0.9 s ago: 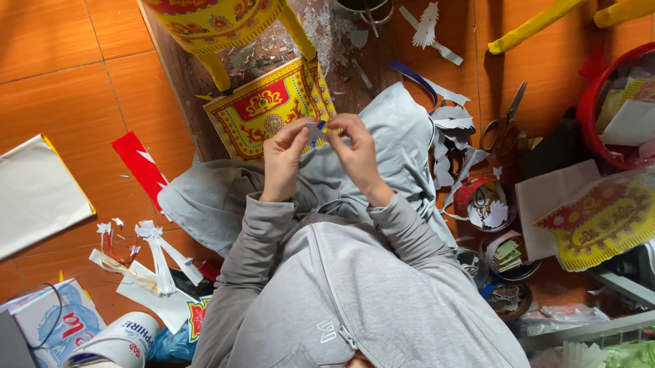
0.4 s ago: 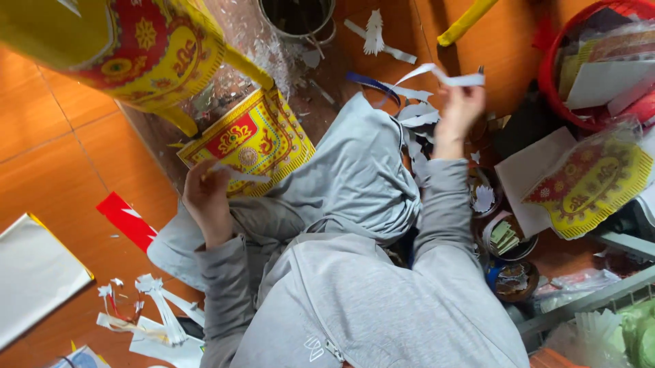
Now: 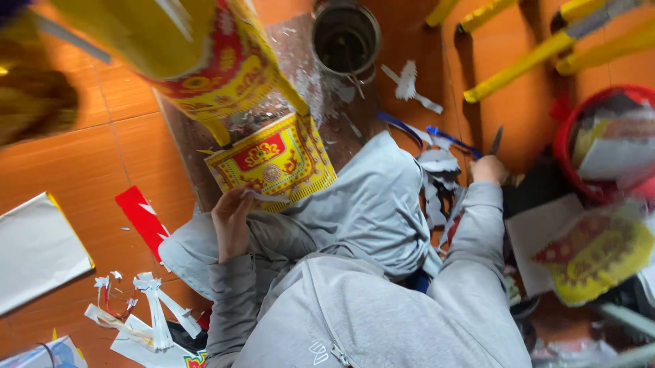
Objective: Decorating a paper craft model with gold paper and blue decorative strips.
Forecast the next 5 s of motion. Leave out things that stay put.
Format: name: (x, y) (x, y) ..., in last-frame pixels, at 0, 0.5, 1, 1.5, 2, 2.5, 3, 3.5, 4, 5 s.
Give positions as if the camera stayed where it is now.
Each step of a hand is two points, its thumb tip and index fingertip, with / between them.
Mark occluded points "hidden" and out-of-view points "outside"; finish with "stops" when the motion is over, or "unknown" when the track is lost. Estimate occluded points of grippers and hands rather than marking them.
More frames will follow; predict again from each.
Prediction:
blue zigzag paper strip with white back: (264, 197) (261, 211) (262, 215) (236, 184) (255, 195) (245, 198) (244, 193) (232, 188) (214, 193) (210, 193)
thin dark glue brush: (356, 85) (342, 71) (331, 105) (285, 199) (265, 205) (258, 208) (257, 208) (262, 209) (265, 211) (275, 203)
left hand: (248, 195)/(247, 188) (247, 203)/(247, 195) (249, 203)/(249, 194) (220, 189)/(218, 175) (238, 198)/(238, 183) (228, 203)/(222, 184) (204, 205)/(213, 185) (215, 199)/(220, 189) (212, 200)/(210, 188) (206, 200)/(209, 185)
right hand: (473, 154)/(482, 159) (355, 86)/(354, 70) (349, 114)/(343, 116) (339, 210)/(333, 203) (316, 212)/(310, 205) (310, 213)/(304, 206) (308, 215)/(302, 208) (307, 218)/(301, 214) (308, 219)/(301, 215) (315, 215)/(311, 206)

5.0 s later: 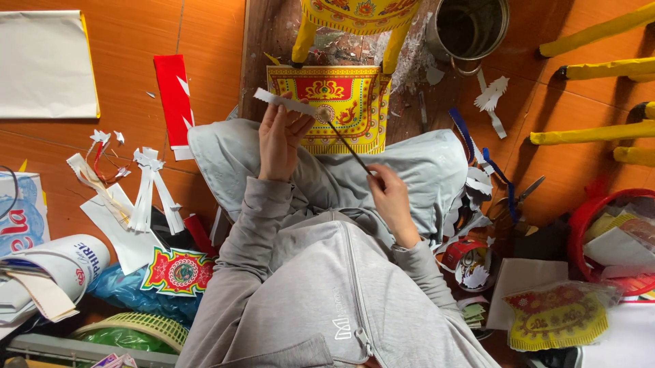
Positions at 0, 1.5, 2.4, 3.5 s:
blue zigzag paper strip with white back: (287, 103) (420, 96) outside outside
left hand: (280, 108)/(289, 94) (383, 91)/(418, 93) outside outside
right hand: (368, 178)/(369, 168) (455, 117)/(458, 113) outside outside

